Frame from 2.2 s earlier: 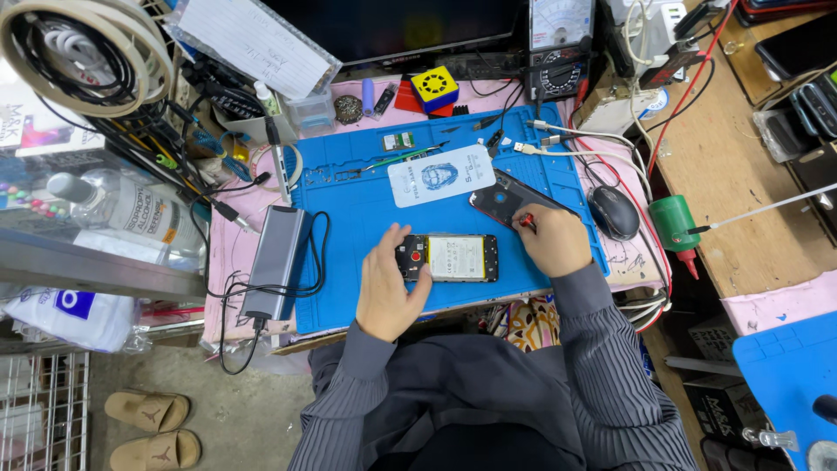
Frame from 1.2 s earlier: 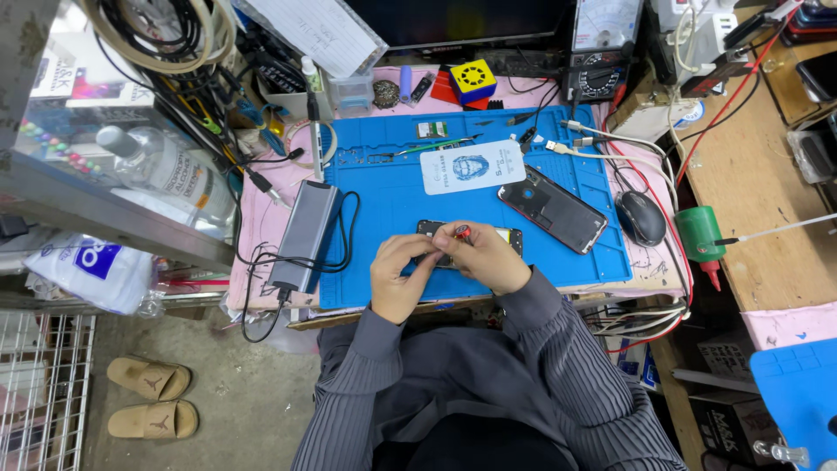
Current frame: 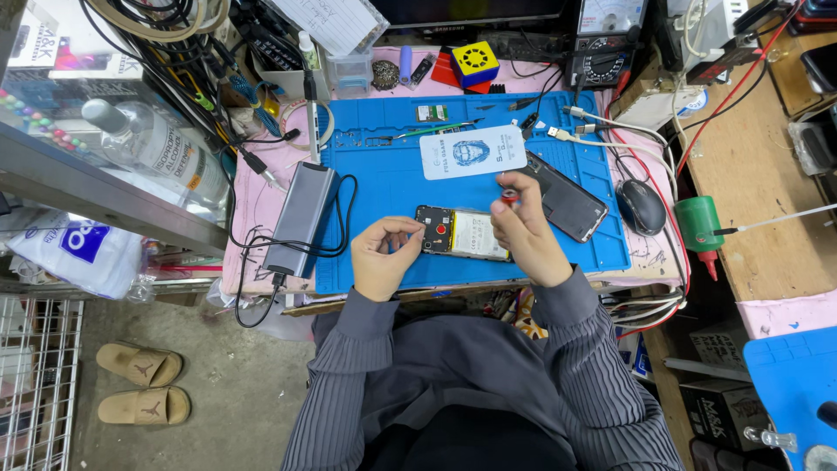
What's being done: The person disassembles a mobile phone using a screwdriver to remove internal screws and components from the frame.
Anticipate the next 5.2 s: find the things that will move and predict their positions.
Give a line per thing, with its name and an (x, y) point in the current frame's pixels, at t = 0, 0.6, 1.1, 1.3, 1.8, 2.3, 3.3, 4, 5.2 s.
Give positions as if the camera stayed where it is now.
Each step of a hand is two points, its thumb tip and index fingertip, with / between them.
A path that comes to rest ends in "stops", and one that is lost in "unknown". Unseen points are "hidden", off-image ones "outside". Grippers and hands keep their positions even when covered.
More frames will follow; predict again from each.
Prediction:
red-capped screwdriver: (509, 209) (494, 211) (469, 217) (468, 222) (467, 224) (452, 230) (445, 257) (455, 250) (462, 225)
left hand: (421, 235)/(417, 229) (420, 238)/(410, 234) (426, 235)/(420, 230) (429, 239)/(424, 235) (435, 245)/(429, 239) (437, 248)/(429, 245) (447, 254)/(434, 248) (440, 252)/(434, 248) (437, 246)/(418, 218)
right hand: (497, 207)/(495, 183) (500, 213)/(497, 193) (486, 219)/(483, 207) (475, 226)/(476, 214) (473, 225)/(474, 216) (455, 238)/(450, 227) (452, 264)/(443, 251) (465, 256)/(457, 246) (471, 229)/(467, 218)

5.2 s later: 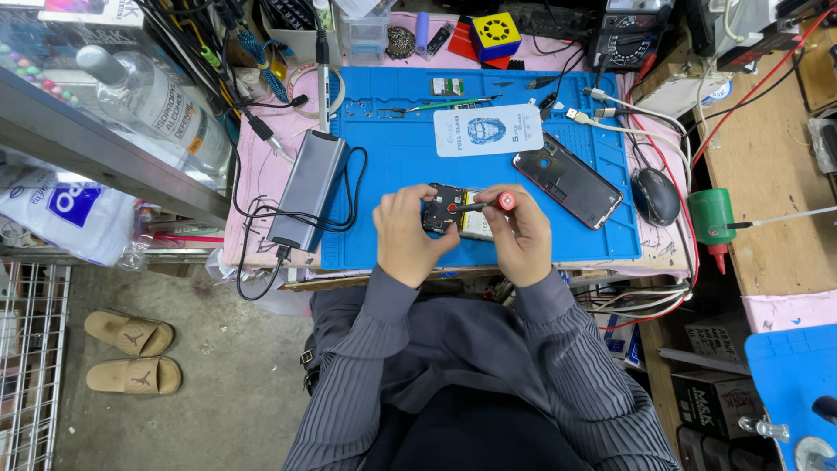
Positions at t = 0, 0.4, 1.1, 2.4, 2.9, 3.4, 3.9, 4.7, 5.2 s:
red-capped screwdriver: (480, 205) (483, 205) (483, 205) (444, 187) (459, 186) (477, 186) (450, 177) (451, 169) (448, 182)
left hand: (450, 225)/(434, 195) (450, 226)/(431, 188) (451, 226)/(432, 189) (450, 226)/(430, 190) (409, 200)/(407, 186) (394, 196)/(394, 189) (399, 198)/(400, 191) (405, 200)/(406, 193) (413, 204)/(412, 189)
right hand: (488, 210)/(485, 198) (492, 207)/(490, 201) (492, 207)/(490, 200) (443, 198)/(450, 175) (433, 193)/(459, 172) (456, 192)/(480, 170) (443, 202)/(456, 178) (443, 190)/(459, 161) (440, 199)/(459, 176)

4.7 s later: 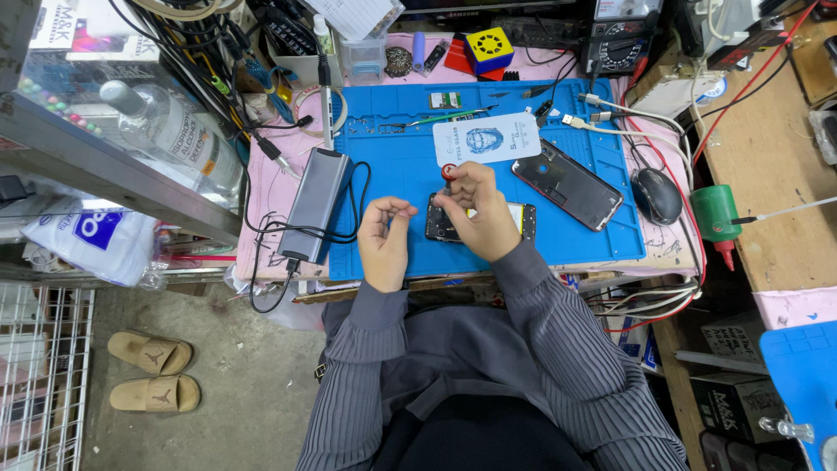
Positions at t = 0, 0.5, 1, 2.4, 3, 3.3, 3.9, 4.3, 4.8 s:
red-capped screwdriver: (447, 181) (445, 193) (553, 175) (603, 190) (498, 190) stops
left hand: (404, 212)/(405, 205) (412, 215)/(411, 201) (441, 226)/(442, 214) (442, 228)/(439, 217) (442, 236)/(448, 229) (444, 235)/(448, 229) (444, 235)/(450, 222) stops
right hand: (441, 201)/(454, 172) (438, 209)/(454, 186) (545, 179)/(572, 159) (597, 189)/(618, 179) (492, 197)/(499, 175) (487, 200)/(492, 178) (481, 204)/(485, 182) stops

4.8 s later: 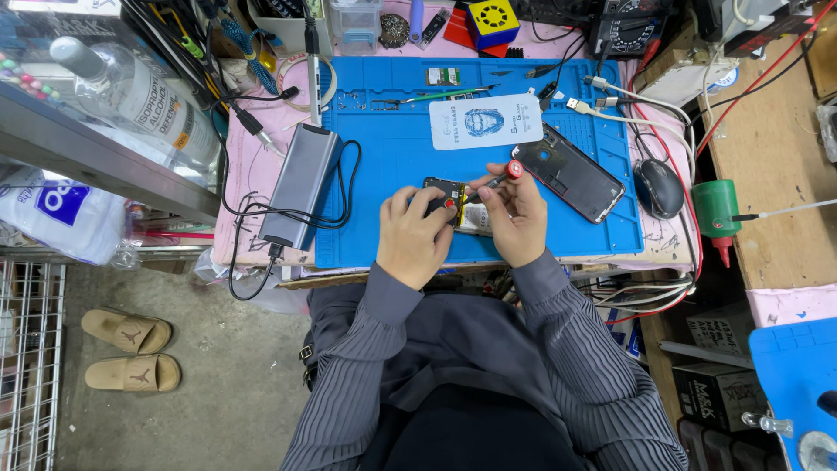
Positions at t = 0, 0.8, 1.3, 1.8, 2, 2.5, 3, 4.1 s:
red-capped screwdriver: (496, 181) (492, 182) (476, 172) (473, 167) (473, 171) (483, 165) (468, 170) (464, 194)
left hand: (445, 225)/(449, 211) (439, 220)/(445, 206) (437, 221)/(442, 205) (426, 214)/(427, 189) (427, 214)/(427, 184) (423, 213)/(424, 182) (420, 212)/(420, 182) (412, 211)/(409, 180)
right hand: (483, 192)/(489, 168) (480, 193)/(483, 169) (463, 186)/(483, 156) (468, 189)/(479, 167) (454, 188)/(472, 160) (474, 182)/(493, 152) (467, 190)/(474, 166) (456, 199)/(467, 181)

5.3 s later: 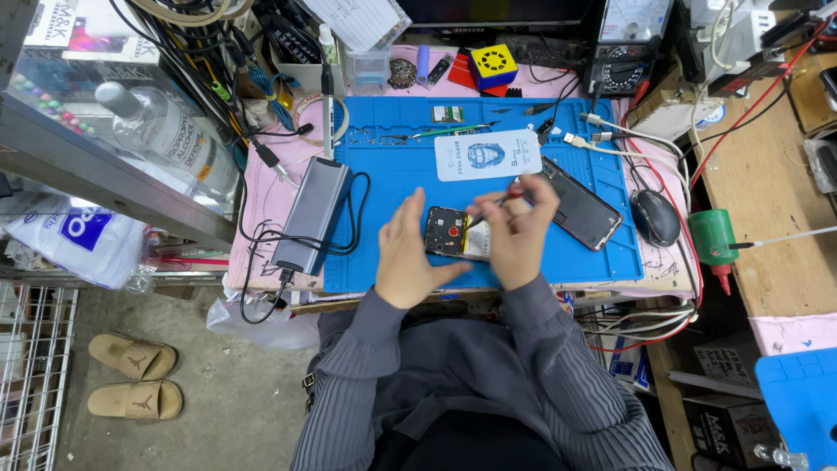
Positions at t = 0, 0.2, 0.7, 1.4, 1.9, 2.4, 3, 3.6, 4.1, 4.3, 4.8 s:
red-capped screwdriver: (497, 204) (559, 195) (533, 246) (563, 258) (625, 232) (638, 231) (641, 232) (646, 227) (647, 227) (645, 225) (666, 228)
left hand: (459, 261)/(416, 195) (465, 260)/(420, 190) (463, 269)/(429, 211) (465, 271)/(421, 209) (468, 268)/(429, 204) (466, 265)/(430, 203) (466, 266)/(433, 206) (466, 268)/(434, 210) (467, 268)/(434, 210) (467, 269)/(435, 211) (468, 268)/(440, 205)
right hand: (492, 207)/(525, 177) (546, 208)/(560, 180) (506, 272)/(528, 213) (540, 259)/(561, 213) (613, 229)/(629, 226) (629, 223)/(639, 220) (631, 223)/(640, 219) stops

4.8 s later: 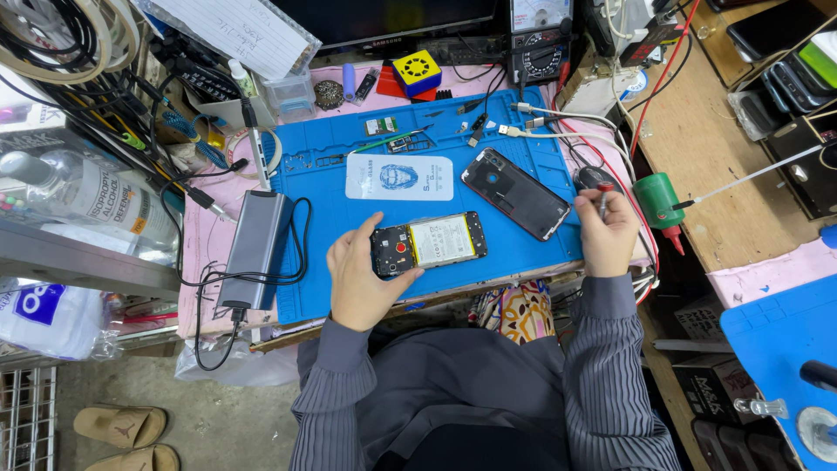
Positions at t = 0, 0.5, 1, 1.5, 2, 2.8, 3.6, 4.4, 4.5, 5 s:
red-capped screwdriver: (603, 201) (572, 210) (548, 223) (439, 176) (526, 150) (366, 149) (388, 159) (382, 254) stops
black phone back cover: (517, 194) (532, 173) (520, 192) stops
white screen protector card with blue print: (399, 177) (399, 177) (399, 177) (379, 190) (421, 202) stops
left hand: (419, 274)/(380, 218) (419, 274)/(383, 221) (420, 275)/(384, 221) (417, 276)/(380, 223) (412, 276)/(377, 223) (415, 275)/(360, 213) (410, 276)/(356, 210) (347, 267)/(318, 211) stops
right hand: (575, 199)/(579, 194) (553, 212)/(563, 210) (524, 228)/(539, 216) (431, 204)/(447, 161) (515, 169)/(523, 147) (384, 156)/(383, 147) (377, 175)/(381, 177) (376, 265)/(375, 260) stops

